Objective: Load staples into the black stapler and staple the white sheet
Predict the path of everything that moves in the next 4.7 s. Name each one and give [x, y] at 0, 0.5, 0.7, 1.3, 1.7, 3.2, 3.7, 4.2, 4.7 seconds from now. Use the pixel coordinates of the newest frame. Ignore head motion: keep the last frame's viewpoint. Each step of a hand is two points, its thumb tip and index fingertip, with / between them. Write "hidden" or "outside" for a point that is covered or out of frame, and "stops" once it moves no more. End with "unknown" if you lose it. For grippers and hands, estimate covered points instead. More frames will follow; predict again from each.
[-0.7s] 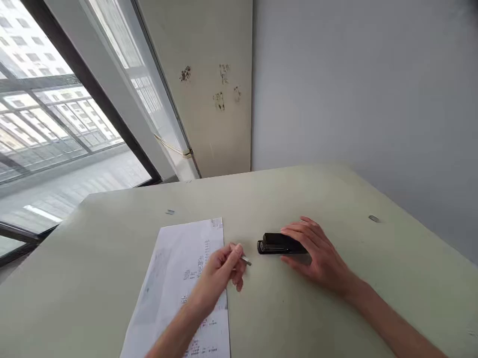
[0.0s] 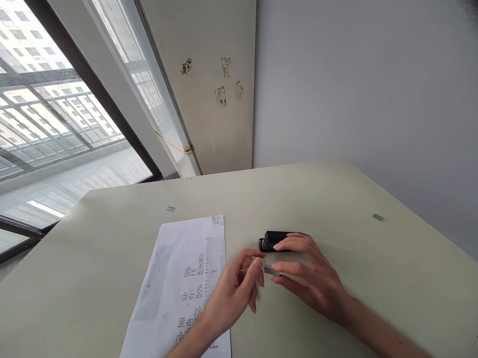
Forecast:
black stapler with orange button: [283, 240] [283, 240] [283, 240] [283, 240] [285, 242] [287, 248] [287, 249] [285, 248] [284, 251]
silver strip of staples: [270, 271] [269, 270] [262, 264] [253, 256] [261, 270] [267, 277] [267, 280] [248, 258] [246, 254]
left hand: [261, 259]/[267, 262] [263, 275]/[265, 270] [256, 268]/[259, 264] [248, 261]/[250, 258] [257, 273]/[259, 271] [269, 283]/[268, 274] [265, 279]/[267, 272] [246, 259]/[249, 256] [244, 255]/[246, 252]
right hand: [280, 271]/[275, 271] [288, 261]/[281, 256] [308, 228]/[301, 223] [308, 230]/[299, 226] [286, 247]/[284, 236] [286, 253]/[283, 244] [287, 253]/[283, 243] [286, 253]/[283, 244] [285, 256]/[280, 247]

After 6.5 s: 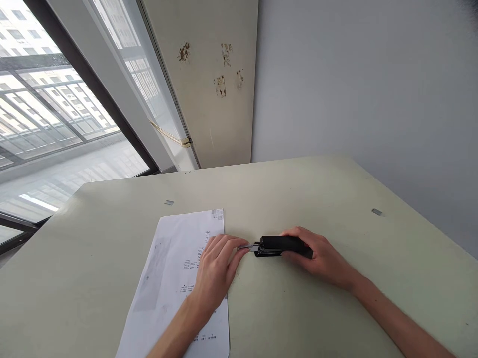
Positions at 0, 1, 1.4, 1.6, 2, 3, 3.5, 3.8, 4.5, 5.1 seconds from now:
black stapler with orange button: [284, 245] [285, 245] [285, 245] [285, 245] [285, 245] [286, 261] [282, 272] [279, 275] [279, 274] [288, 251]
silver strip of staples: [246, 248] [251, 247] [251, 247] [251, 247] [250, 248] [253, 269] [256, 282] hidden hidden hidden
left hand: [244, 248]/[248, 246] [246, 250]/[251, 243] [248, 251]/[252, 244] [249, 251]/[251, 245] [244, 252]/[242, 243] [256, 279]/[252, 262] [265, 299]/[255, 269] [267, 301]/[256, 270] [266, 298]/[255, 270] [197, 224]/[192, 215]
right hand: [285, 251]/[280, 242] [285, 250]/[280, 242] [285, 251]/[280, 242] [285, 251]/[280, 242] [286, 251]/[281, 243] [289, 267]/[284, 260] [286, 280]/[282, 272] [282, 284]/[278, 276] [281, 284]/[277, 275] [289, 254]/[285, 246]

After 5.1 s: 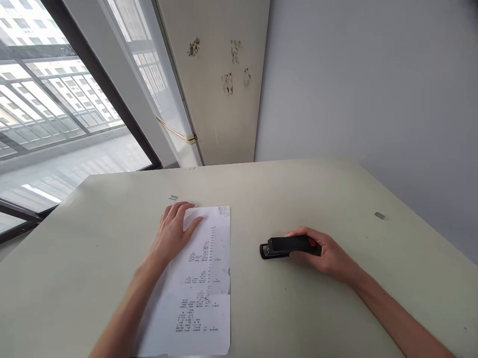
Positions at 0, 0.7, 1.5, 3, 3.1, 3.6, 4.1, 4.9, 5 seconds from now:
white printed sheet: [190, 268] [215, 293] [233, 296] [249, 307] stops
left hand: [202, 218]/[197, 209] [227, 240]/[216, 230] [233, 237]/[230, 239] [262, 267]/[259, 239] [261, 267]/[258, 238] [260, 267]/[258, 240] stops
right hand: [292, 250]/[288, 243] [295, 247]/[291, 238] [294, 245]/[289, 238] [292, 227]/[289, 224] [285, 213]/[280, 215] [255, 215]/[253, 218] stops

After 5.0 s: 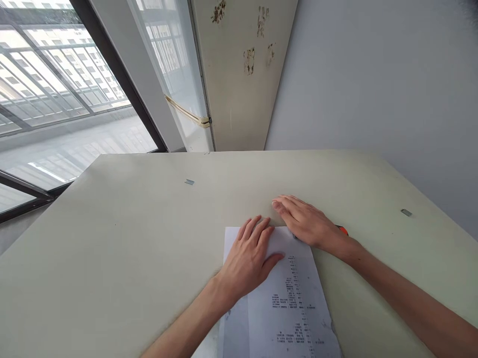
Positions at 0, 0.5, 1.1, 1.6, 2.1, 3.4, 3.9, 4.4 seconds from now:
white printed sheet: [275, 293] [275, 293] [275, 293] [275, 297] [276, 291] [305, 313] [374, 301] [418, 293]
left hand: [283, 256]/[279, 231] [283, 257]/[280, 231] [283, 257]/[282, 227] [273, 250]/[273, 227] [264, 238]/[256, 230] [250, 234]/[241, 250] [243, 227]/[242, 246] [249, 229]/[246, 246]
right hand: [276, 203]/[271, 208] [274, 204]/[271, 205] [269, 213]/[272, 202] [267, 211]/[269, 200] [351, 216]/[324, 210] [337, 280]/[339, 308] unknown

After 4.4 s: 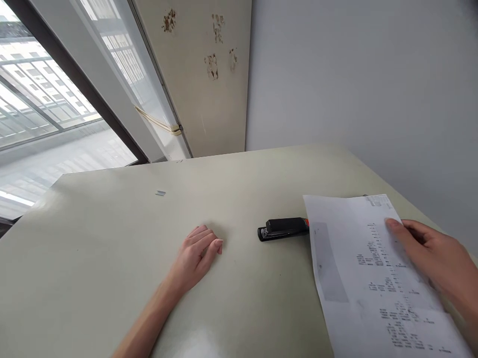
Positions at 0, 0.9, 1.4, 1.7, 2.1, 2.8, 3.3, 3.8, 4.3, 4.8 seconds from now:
black stapler with orange button: [285, 229] [285, 229] [285, 229] [286, 229] [283, 228] [275, 237] [275, 237] [272, 237] [275, 238] [267, 248]
white printed sheet: [376, 278] [333, 213] stops
left hand: [217, 239]/[217, 256] [231, 245]/[229, 253] [230, 246]/[228, 254] [231, 245]/[227, 254] [230, 246]/[227, 253] [236, 248]/[233, 251] [223, 234]/[224, 235] [186, 216]/[199, 228] [219, 228]/[230, 226] [216, 219]/[237, 221]
right hand: [385, 226]/[386, 233] [312, 205]/[310, 192] [313, 210]/[305, 201] [288, 235]/[286, 225] [283, 235]/[285, 227] [294, 224]/[284, 229] [296, 223]/[286, 231] [293, 223]/[284, 232] [281, 242]/[278, 237] [273, 249]/[271, 258]

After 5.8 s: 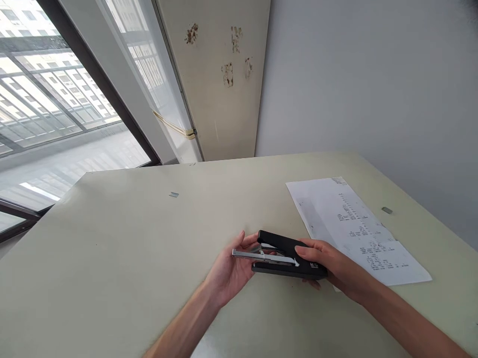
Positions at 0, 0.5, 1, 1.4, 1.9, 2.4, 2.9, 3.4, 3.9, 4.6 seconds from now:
black stapler with orange button: [288, 257] [299, 223] [286, 235] [285, 235] [281, 234] [281, 234] [281, 234] [281, 234] [257, 212] [198, 176]
silver strip of staples: hidden [253, 251] [254, 253] [241, 246] [245, 251] [277, 283] [324, 210] [325, 213] stops
left hand: [246, 232]/[263, 235] [245, 230]/[263, 234] [248, 233]/[264, 240] [233, 226]/[244, 220] [235, 231]/[247, 224] [255, 261]/[281, 250] [265, 258]/[287, 268] [295, 275]/[305, 265] [272, 219]/[268, 211] [207, 181]/[204, 166]
right hand: [292, 247]/[287, 264] [307, 227]/[305, 230] [293, 242]/[290, 232] [290, 243]/[289, 233] [294, 246]/[292, 226] [279, 280]/[279, 276] [324, 214]/[325, 214] [318, 221]/[315, 224] [304, 230]/[303, 236] [299, 232]/[298, 239]

